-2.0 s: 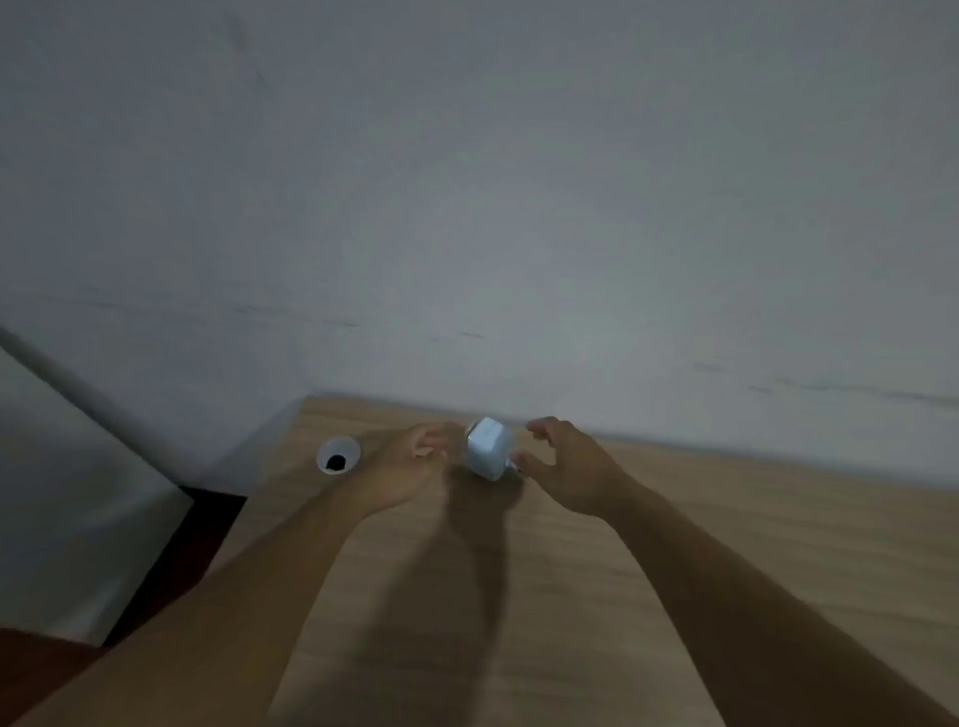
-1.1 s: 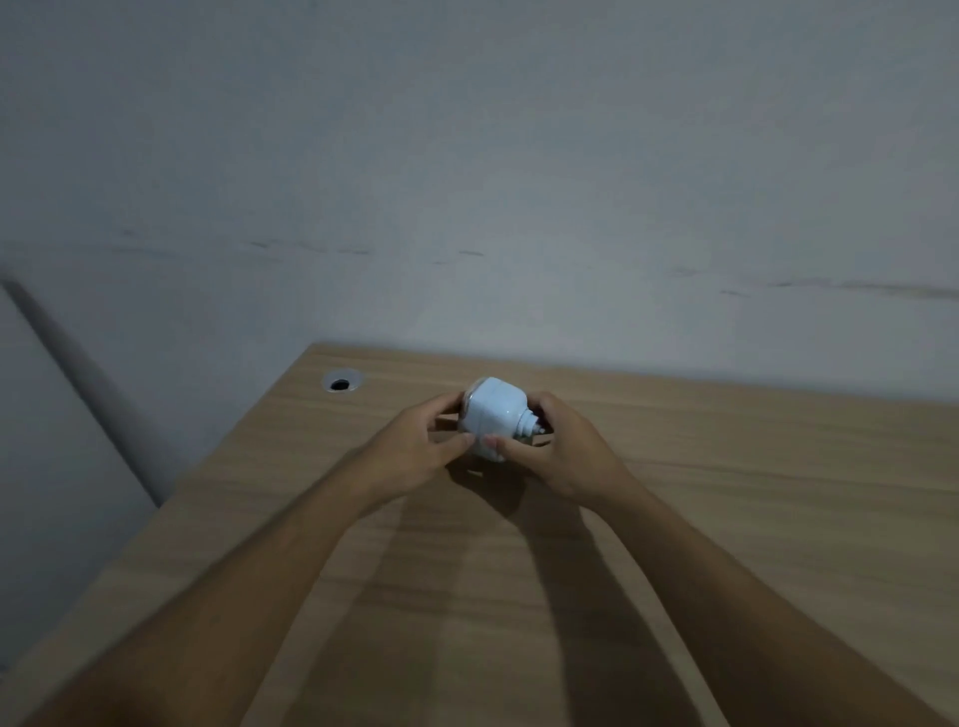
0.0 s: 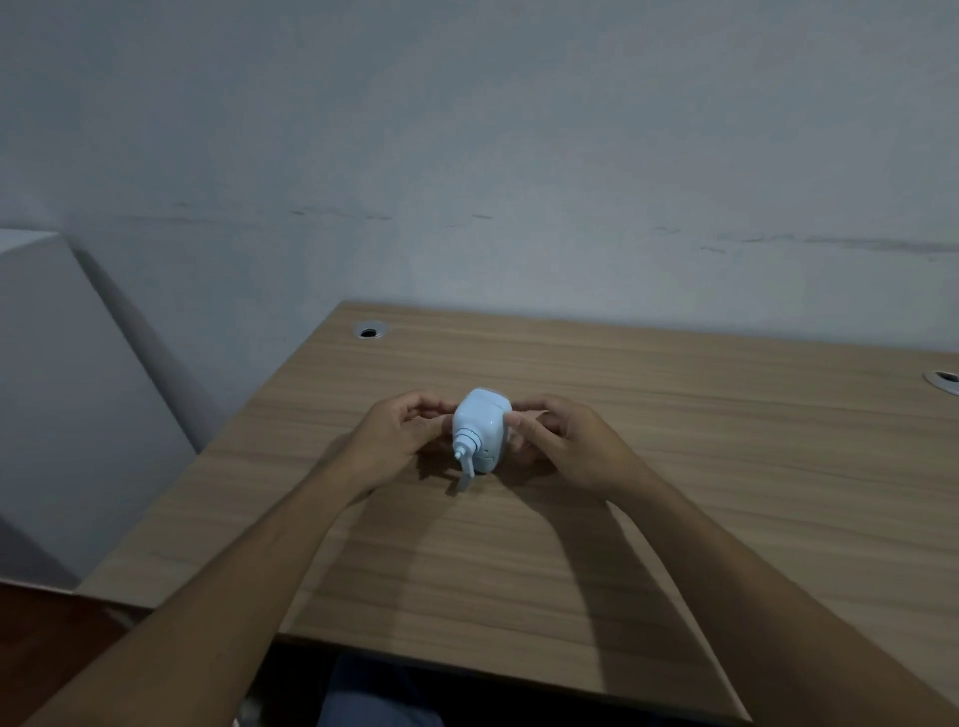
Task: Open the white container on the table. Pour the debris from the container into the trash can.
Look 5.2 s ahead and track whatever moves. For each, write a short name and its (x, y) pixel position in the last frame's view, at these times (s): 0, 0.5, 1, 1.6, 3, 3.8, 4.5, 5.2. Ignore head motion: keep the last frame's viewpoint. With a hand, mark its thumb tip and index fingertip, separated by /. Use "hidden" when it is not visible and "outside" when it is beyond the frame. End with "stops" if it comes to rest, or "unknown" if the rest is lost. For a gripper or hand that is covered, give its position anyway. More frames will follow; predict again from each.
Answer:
pale blue-white pencil sharpener: (481, 427) (479, 430) (479, 421) (476, 415) (483, 411) (458, 425) stops
small translucent blue shavings drawer: hidden hidden hidden hidden (417, 427) (151, 426) outside outside
left hand: (445, 422)/(453, 414) (461, 461)/(462, 423) (460, 461)/(460, 417) (445, 440)/(439, 402) (404, 441)/(405, 416) (125, 453)/(126, 419) outside outside
right hand: (512, 415)/(510, 412) (492, 452)/(491, 411) (494, 445)/(489, 405) (489, 438)/(481, 398) (494, 434)/(484, 391) (204, 408)/(219, 355) outside outside

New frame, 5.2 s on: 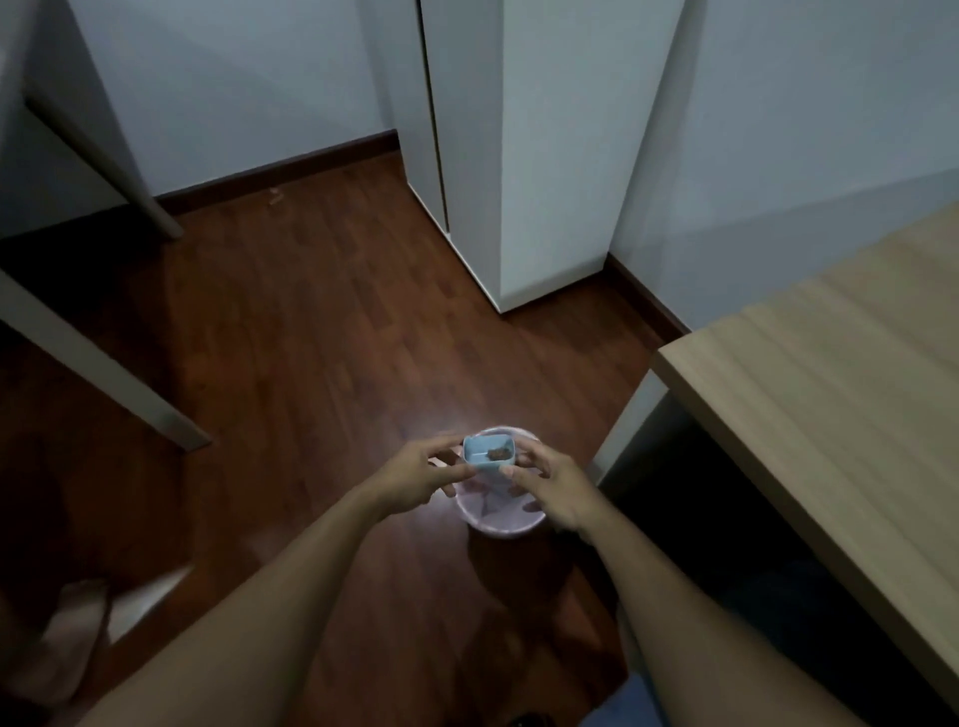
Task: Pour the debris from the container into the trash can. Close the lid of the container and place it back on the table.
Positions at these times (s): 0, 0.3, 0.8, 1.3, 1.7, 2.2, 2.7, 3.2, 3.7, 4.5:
small translucent blue shavings drawer: (489, 451) (497, 469) (496, 456) (498, 452) (496, 440) (494, 412) (538, 310) outside outside outside
left hand: (475, 468)/(478, 440) (484, 460)/(483, 472) (488, 436)/(480, 467) (486, 433)/(483, 468) (489, 427)/(490, 437) (477, 439)/(483, 394) (513, 335)/(518, 286) (936, 284)/(921, 231) outside outside
right hand: (508, 470)/(505, 437) (515, 469)/(508, 469) (513, 434)/(518, 462) (512, 429)/(520, 456) (508, 439)/(511, 439) (506, 444)/(516, 404) (549, 348)/(572, 312) outside outside outside

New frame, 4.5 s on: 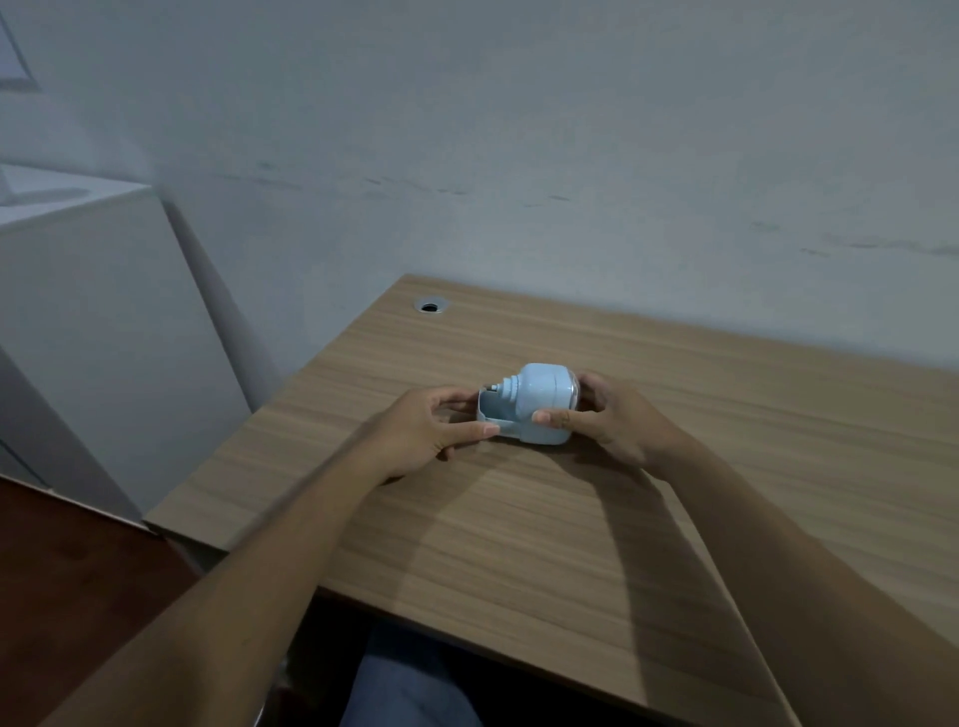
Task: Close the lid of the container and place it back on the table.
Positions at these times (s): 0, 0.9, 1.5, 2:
pale blue-white pencil sharpener: (545, 400) (562, 385) (595, 317) (595, 311)
left hand: (497, 426)/(489, 393) (533, 408)/(529, 385) (581, 332)/(577, 306) (594, 344)/(582, 297)
right hand: (540, 417)/(542, 382) (549, 409)/(570, 376) (594, 331)/(594, 319) (608, 336)/(601, 308)

